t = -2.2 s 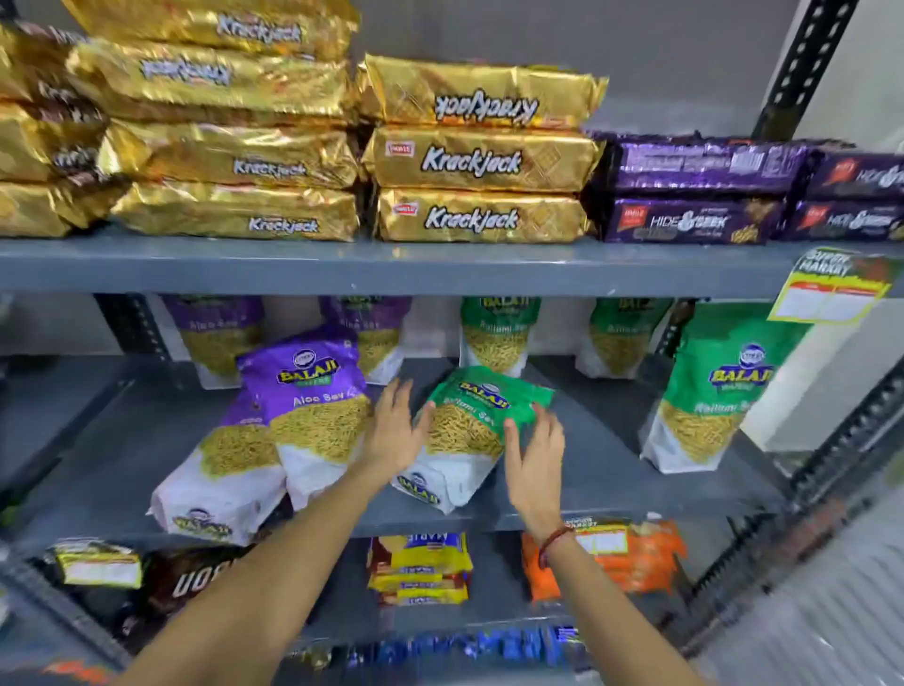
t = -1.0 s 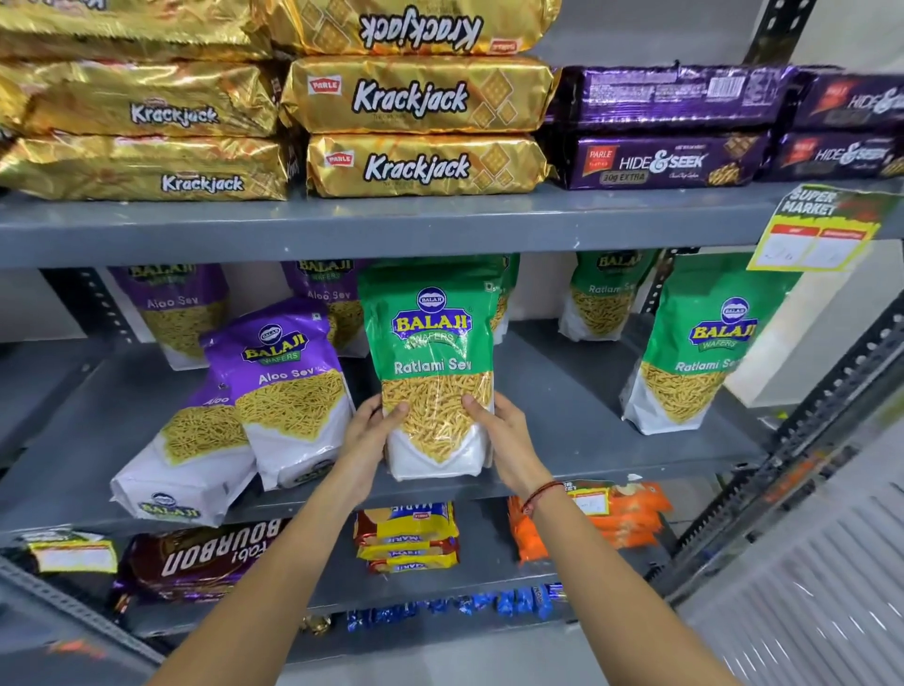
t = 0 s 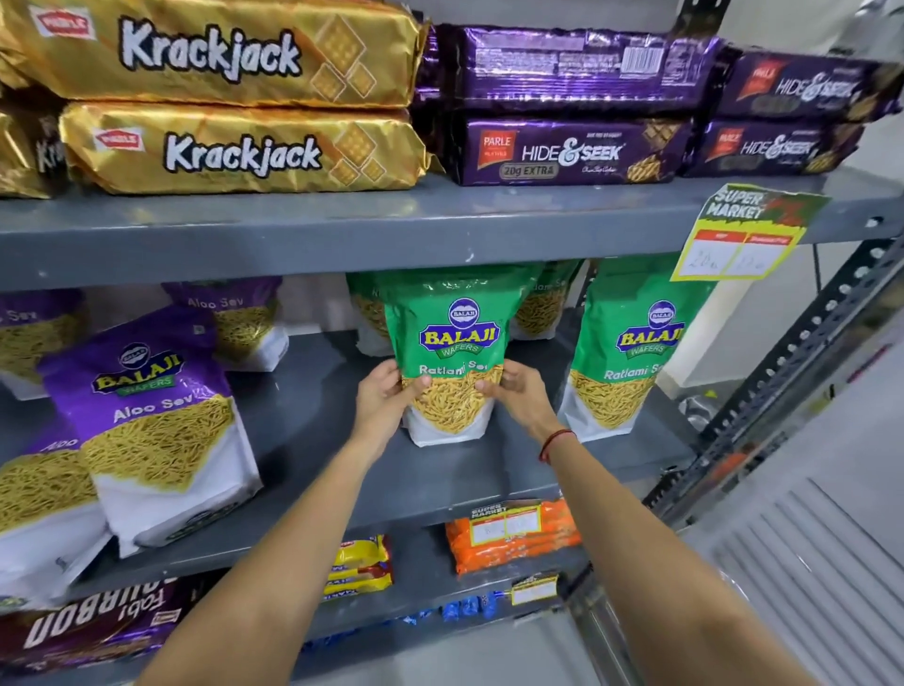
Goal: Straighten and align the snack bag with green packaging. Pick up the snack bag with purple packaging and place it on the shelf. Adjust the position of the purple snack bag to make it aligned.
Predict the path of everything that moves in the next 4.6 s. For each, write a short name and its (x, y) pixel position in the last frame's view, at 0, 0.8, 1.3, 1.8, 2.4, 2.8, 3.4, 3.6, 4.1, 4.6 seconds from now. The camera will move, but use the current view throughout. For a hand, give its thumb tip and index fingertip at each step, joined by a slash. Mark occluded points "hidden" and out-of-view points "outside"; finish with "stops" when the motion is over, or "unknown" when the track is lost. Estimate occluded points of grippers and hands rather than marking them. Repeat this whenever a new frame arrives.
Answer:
purple Balaji Aloo Sev snack bag: (155, 424) (155, 424) (161, 414) (204, 383) (289, 383) (280, 387) (267, 387) stops
purple Balaji Aloo Sev snack bag: (40, 506) (40, 506) (40, 506) (40, 506) (40, 506) (40, 506) (33, 493) (13, 499) outside outside
left hand: (427, 383)/(418, 367) (121, 484)/(107, 486) (165, 512)/(153, 508) (193, 502)/(163, 467) (275, 488)/(239, 456) (266, 479)/(239, 449) outside outside outside outside
right hand: (479, 391)/(480, 372) (274, 432)/(293, 431) (191, 498)/(222, 461) (226, 490)/(257, 433) (304, 472)/(331, 422) (309, 472)/(344, 433) (57, 504)/(90, 517) (27, 526)/(61, 513) outside/(45, 453) (12, 504)/(59, 440)

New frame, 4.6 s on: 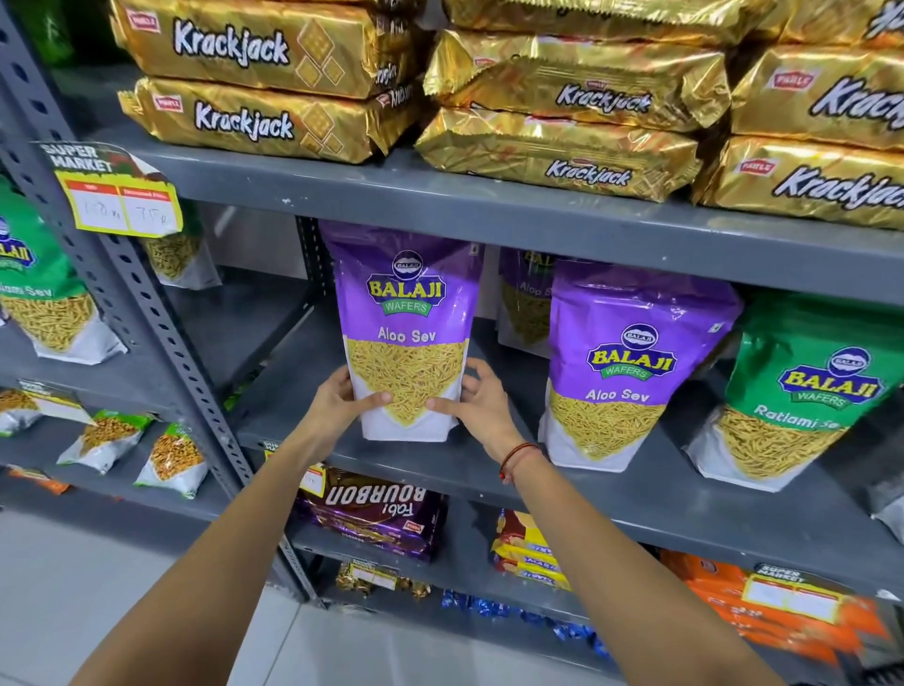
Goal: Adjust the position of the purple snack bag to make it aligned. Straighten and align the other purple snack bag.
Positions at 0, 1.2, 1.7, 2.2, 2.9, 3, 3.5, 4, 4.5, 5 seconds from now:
green Balaji Ratlami Sev snack bag: (808, 402) (808, 402) (808, 402) (808, 402) (808, 402) (808, 402) (808, 402) (808, 402) (808, 402) (786, 404)
purple Balaji Aloo Sev snack bag: (621, 376) (621, 376) (621, 376) (621, 376) (619, 377) (607, 377) (554, 372) stops
purple Balaji Aloo Sev snack bag: (405, 334) (346, 322) (344, 327) (339, 331) stops
left hand: (391, 397)/(380, 369) (339, 404)/(331, 372) (335, 412)/(322, 385) (324, 411)/(302, 390) (568, 461)/(550, 420) (556, 453)/(542, 419) (506, 443)/(498, 414) (502, 444)/(494, 412) (530, 472)/(516, 455) (712, 465)/(676, 416)
right hand: (426, 404)/(452, 368) (366, 404)/(391, 385) (366, 415)/(391, 389) (374, 420)/(404, 390) (585, 446)/(622, 416) (577, 450)/(614, 420) (538, 454)/(570, 428) (534, 455)/(566, 427) (628, 471)/(657, 453) (759, 468)/(804, 440)

